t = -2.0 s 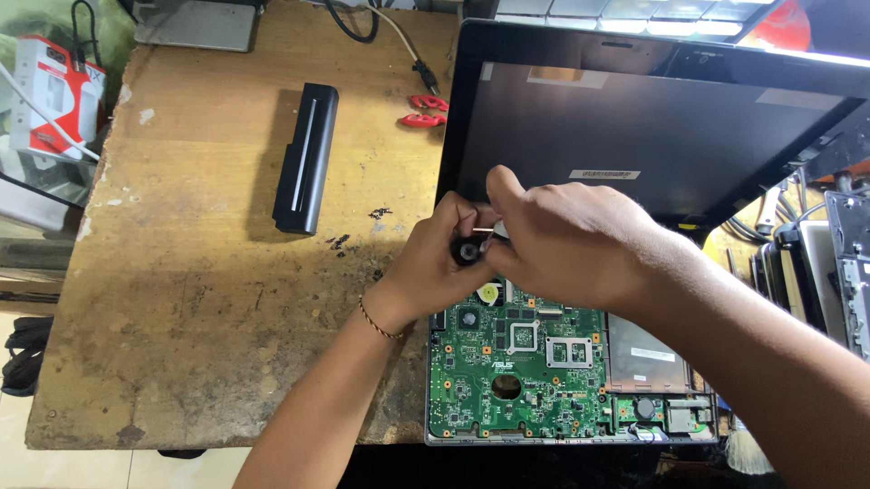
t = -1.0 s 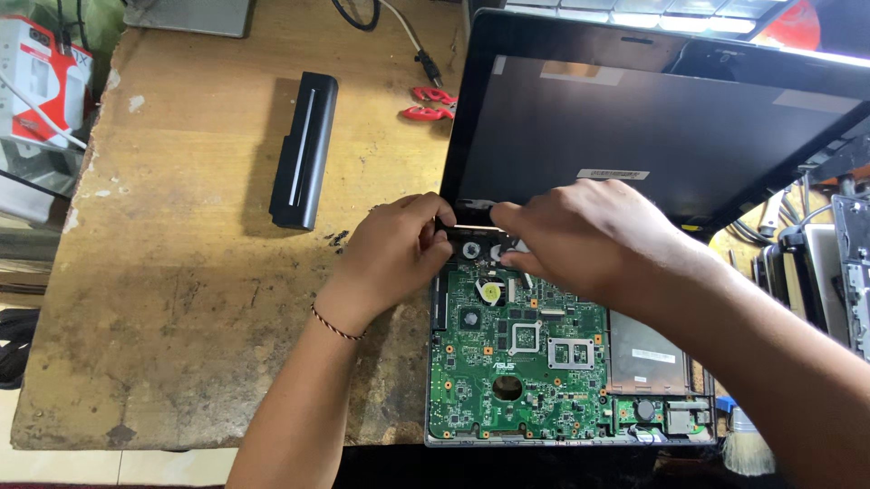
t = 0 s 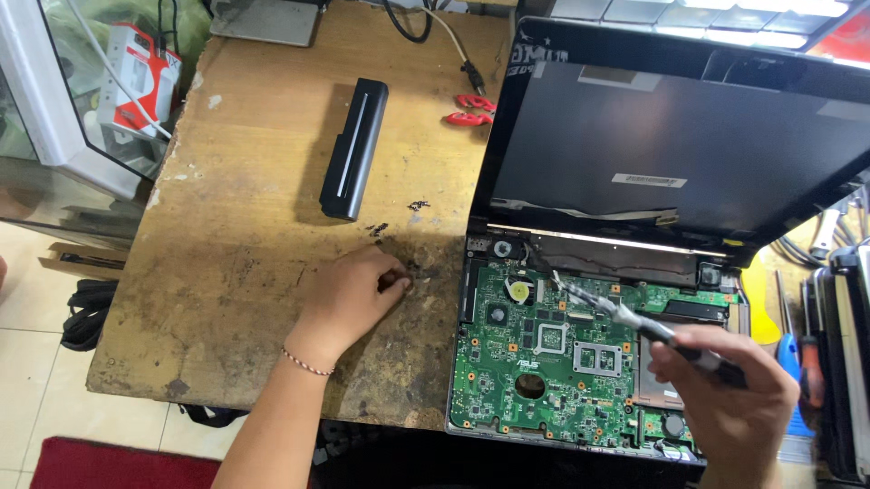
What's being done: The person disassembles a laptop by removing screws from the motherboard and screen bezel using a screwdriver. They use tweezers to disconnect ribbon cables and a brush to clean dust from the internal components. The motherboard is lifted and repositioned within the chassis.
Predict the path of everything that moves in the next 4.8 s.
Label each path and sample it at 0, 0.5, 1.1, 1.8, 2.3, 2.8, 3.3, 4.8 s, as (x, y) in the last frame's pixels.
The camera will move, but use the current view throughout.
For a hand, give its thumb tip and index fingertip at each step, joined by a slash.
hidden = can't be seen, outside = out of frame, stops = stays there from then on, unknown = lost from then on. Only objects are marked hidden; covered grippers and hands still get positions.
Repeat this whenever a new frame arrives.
black and silver screwdriver: (655, 330) (669, 352) (675, 352) (678, 352) (677, 354) (670, 357) (632, 374) (751, 313)
tiny screw: hidden hidden hidden hidden hidden (423, 283) (534, 342) hidden
left hand: (406, 282)/(401, 283) (399, 274)/(394, 273) (370, 291)/(361, 299) (415, 288)/(410, 283) (400, 266)/(406, 258) (420, 287)/(419, 282) (531, 350)/(518, 342) (600, 322)/(600, 303)
right hand: (654, 357)/(678, 339) (678, 377)/(702, 364) (686, 372)/(706, 364) (689, 371)/(710, 363) (689, 373)/(708, 364) (691, 375)/(727, 364) (650, 391)/(686, 388) (735, 319)/(768, 317)

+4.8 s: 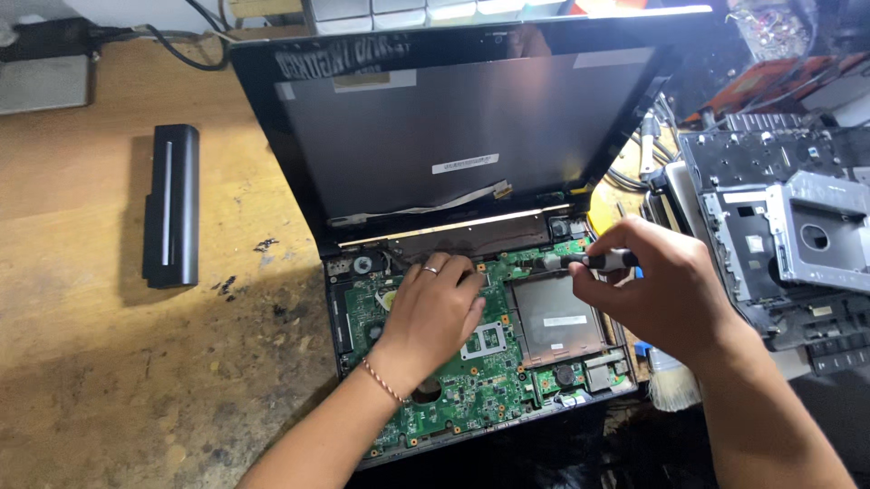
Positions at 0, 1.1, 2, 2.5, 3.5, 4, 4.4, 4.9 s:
black and silver screwdriver: (585, 261) (589, 247) (560, 236) (577, 226) (569, 226) (569, 224) (571, 230) (613, 264)
left hand: (478, 303)/(475, 285) (485, 310)/(476, 296) (583, 251)/(590, 163) (582, 238)/(588, 168) (584, 261)/(595, 167) (560, 239)/(577, 172) (560, 263)/(569, 173) (269, 308)/(273, 293)
right hand: (575, 270)/(597, 260) (587, 263)/(597, 243) (576, 240)/(581, 186) (568, 237)/(591, 201) (575, 240)/(585, 204) (572, 237)/(591, 202) (572, 247)/(582, 216) (594, 265)/(618, 265)

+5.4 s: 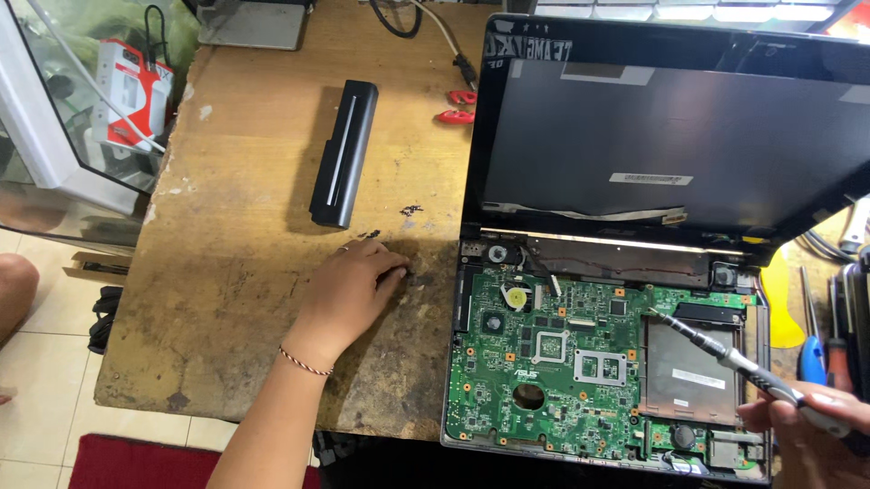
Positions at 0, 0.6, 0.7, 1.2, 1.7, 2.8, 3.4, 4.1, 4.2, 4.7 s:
black and silver screwdriver: (748, 369) (701, 386) (682, 383) (646, 391) (622, 381) (623, 397) (680, 409) outside (865, 331) (855, 323)
tiny screw: (409, 272) (474, 294) (487, 288) (516, 327) hidden hidden hidden hidden hidden hidden
tiny screw: hidden hidden hidden hidden hidden (508, 350) (563, 363) (772, 310) (764, 308) (759, 306)
left hand: (399, 272)/(405, 262) (471, 294)/(471, 297) (483, 289)/(486, 294) (516, 324)/(515, 331) (395, 278)/(394, 278) (504, 335)/(509, 349) (555, 357)/(554, 368) (687, 366)/(720, 321) (693, 362)/(726, 314) (691, 356)/(701, 324)
right hand: (786, 401)/(808, 393) (717, 408)/(755, 407) (702, 410)/(736, 404) (654, 409)/(699, 410) (620, 394)/(661, 394) (623, 406)/(675, 415) (680, 421)/(740, 421) (853, 341)/outside (845, 331)/outside (833, 321)/(862, 318)

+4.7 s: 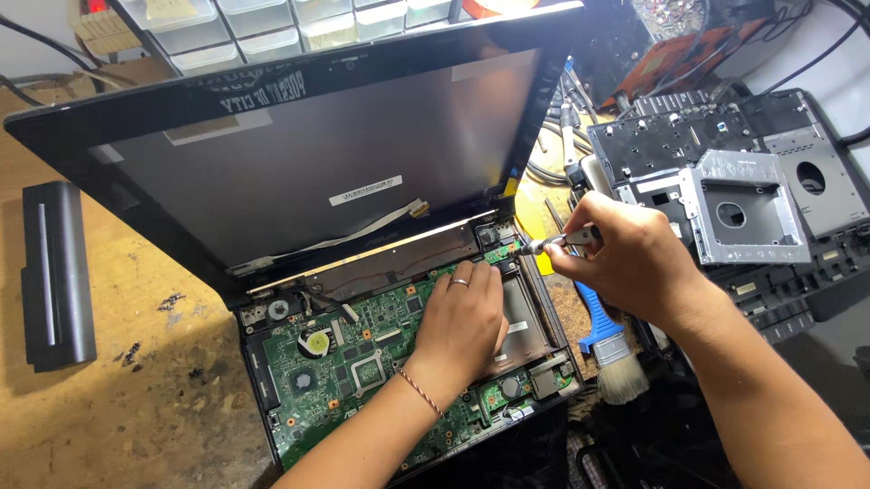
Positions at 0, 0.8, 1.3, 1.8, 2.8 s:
black and silver screwdriver: (571, 239) (537, 230) (515, 238) stops
left hand: (494, 313)/(488, 284) (494, 298)/(493, 266) (521, 250)/(514, 156) (535, 236)/(517, 150) (530, 244)/(535, 166)
right hand: (560, 244)/(572, 234) (533, 239)/(539, 215) (558, 235)/(553, 219) (555, 231)/(549, 225) (549, 244)/(536, 225)

